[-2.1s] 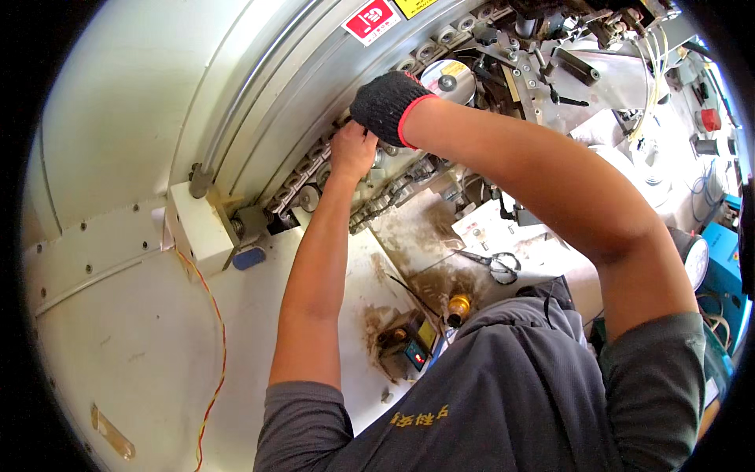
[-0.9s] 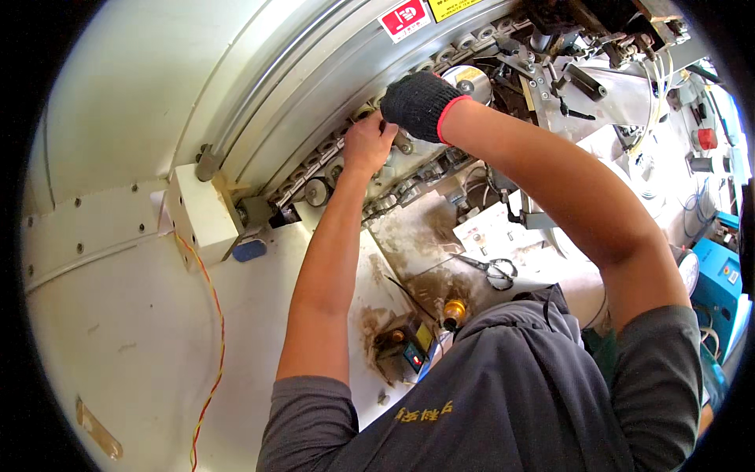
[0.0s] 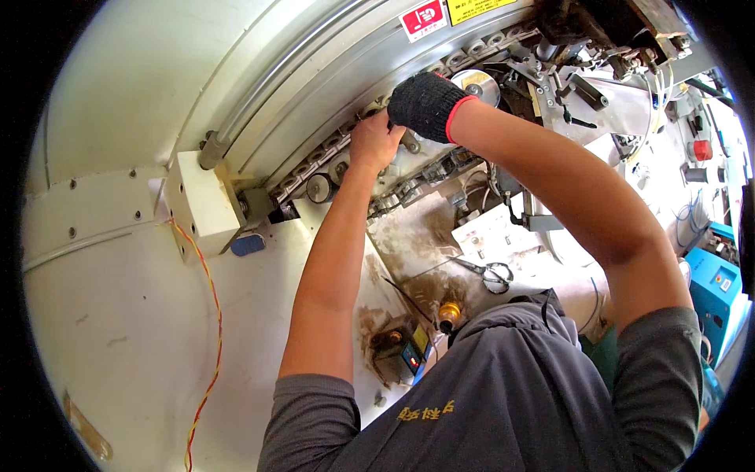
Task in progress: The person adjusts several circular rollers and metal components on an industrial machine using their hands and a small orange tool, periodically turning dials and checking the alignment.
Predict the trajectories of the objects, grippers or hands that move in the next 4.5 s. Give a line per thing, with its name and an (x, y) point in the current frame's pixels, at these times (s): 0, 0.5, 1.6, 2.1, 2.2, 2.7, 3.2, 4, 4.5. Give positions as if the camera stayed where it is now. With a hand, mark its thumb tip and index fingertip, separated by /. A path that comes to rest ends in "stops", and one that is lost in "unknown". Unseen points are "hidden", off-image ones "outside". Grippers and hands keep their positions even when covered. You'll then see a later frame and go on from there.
small orange-handled screwdriver: hidden hidden (464, 184) (565, 277) (582, 282) (574, 296) (576, 294) (568, 289) (493, 163)
small round metal pressure roller: hidden hidden (402, 127) (403, 130) (403, 130) (388, 119) (375, 123) (382, 124) (386, 125)
left hand: (405, 124)/(393, 118) (406, 124)/(395, 117) (408, 116)/(399, 107) (470, 244)/(464, 243) (434, 205)/(436, 187) (400, 125)/(390, 114) (394, 131)/(382, 120) (410, 127)/(389, 111) (412, 129)/(396, 118)
right hand: (410, 113)/(413, 112) (410, 115)/(410, 113) (493, 185)/(494, 180) (588, 292)/(587, 278) (597, 301)/(599, 286) (582, 320)/(585, 304) (581, 316)/(586, 302) (576, 312)/(581, 297) (522, 176)/(518, 163)

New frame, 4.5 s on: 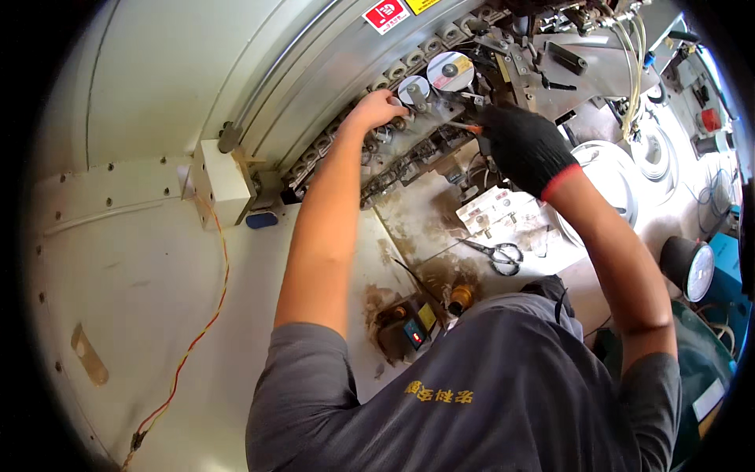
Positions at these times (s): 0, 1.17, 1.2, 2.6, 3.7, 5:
small orange-handled screwdriver: (466, 126) hidden hidden hidden hidden (499, 250)
left hand: (408, 113)/(395, 105) (400, 97)/(393, 95) (400, 96)/(393, 96) (390, 91)/(390, 93) (395, 95)/(391, 95) (408, 102)/(383, 108)
right hand: (495, 135)/(492, 125) (414, 96)/(415, 92) (414, 96)/(414, 91) (443, 121)/(449, 118) (448, 145)/(447, 136) (516, 260)/(509, 250)

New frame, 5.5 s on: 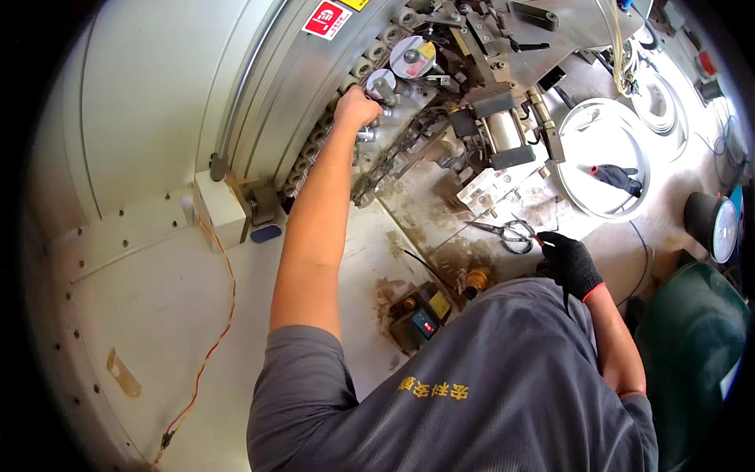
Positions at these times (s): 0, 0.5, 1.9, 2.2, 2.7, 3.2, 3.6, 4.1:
left hand: (379, 109)/(361, 100) (382, 111)/(361, 99) (363, 96)/(361, 98) stops
right hand: (545, 250)/(539, 240) (554, 252)/(550, 242) (376, 92)/(375, 89) (367, 102)/(366, 101) (350, 94)/(349, 94) (350, 96)/(349, 96) stops

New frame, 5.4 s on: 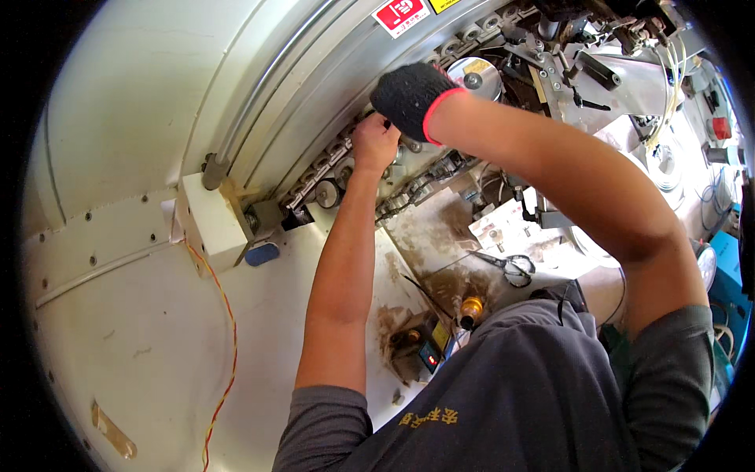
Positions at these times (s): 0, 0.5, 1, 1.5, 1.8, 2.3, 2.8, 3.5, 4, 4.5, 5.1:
left hand: (406, 112)/(397, 113) (404, 111)/(395, 116) (400, 111)/(393, 114) (401, 113)/(392, 116) (404, 110)/(397, 113) (412, 110)/(404, 110) (411, 102)/(405, 99) (404, 115)/(395, 113) stops
right hand: (407, 109)/(404, 103) (414, 109)/(412, 104) (410, 108)/(406, 103) (404, 114)/(404, 107) (407, 100)/(404, 95) (416, 100)/(413, 94) (415, 108)/(411, 102) (410, 117)/(412, 106) (413, 115)/(409, 104) (413, 110)/(413, 103) (419, 115)/(422, 109)

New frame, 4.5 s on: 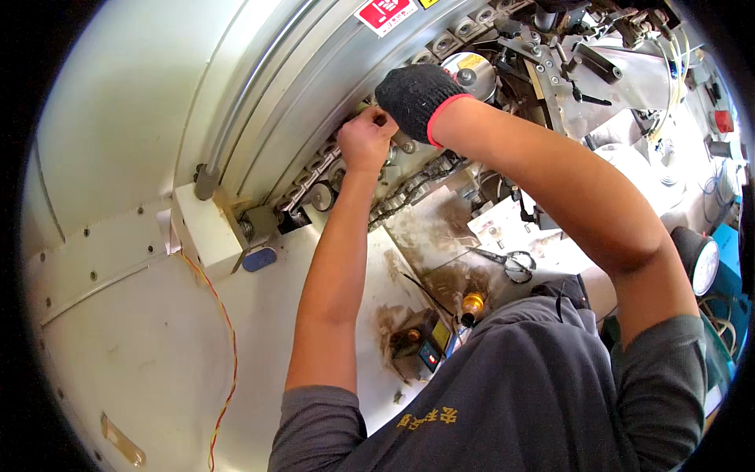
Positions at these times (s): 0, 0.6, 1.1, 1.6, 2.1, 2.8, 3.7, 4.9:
small round metal pressure roller: hidden (385, 120) (394, 118) hidden hidden hidden (395, 123) (398, 128)
right hand: (399, 112)/(398, 104) (405, 117)/(408, 110) (404, 107)/(407, 101) (399, 114)/(400, 108) (400, 114)/(404, 107) (399, 109)/(399, 99) (420, 120)/(420, 114) (514, 167)/(497, 150)

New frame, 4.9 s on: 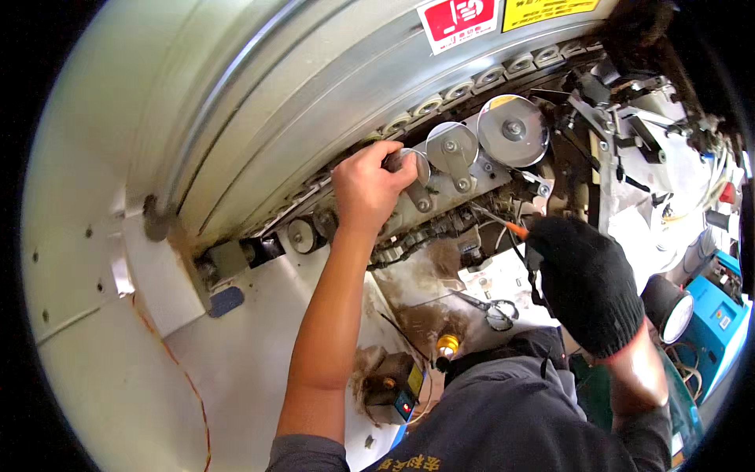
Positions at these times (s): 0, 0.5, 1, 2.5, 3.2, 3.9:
small orange-handled screwdriver: (507, 224) (467, 196) (507, 311) (555, 358) (553, 361) (557, 335)
small round metal pressure roller: (409, 168) (407, 175) (405, 163) (382, 144) (377, 145) (373, 147)
left hand: (407, 153)/(395, 144) (405, 163)/(393, 151) (419, 164)/(400, 155) (407, 158)/(391, 135) (417, 165)/(388, 140) (407, 155)/(395, 136)
right hand: (549, 257)/(533, 233) (515, 226)/(497, 203) (552, 335)/(548, 318) (570, 377)/(572, 369) (569, 378)/(571, 370) (581, 349)/(582, 333)

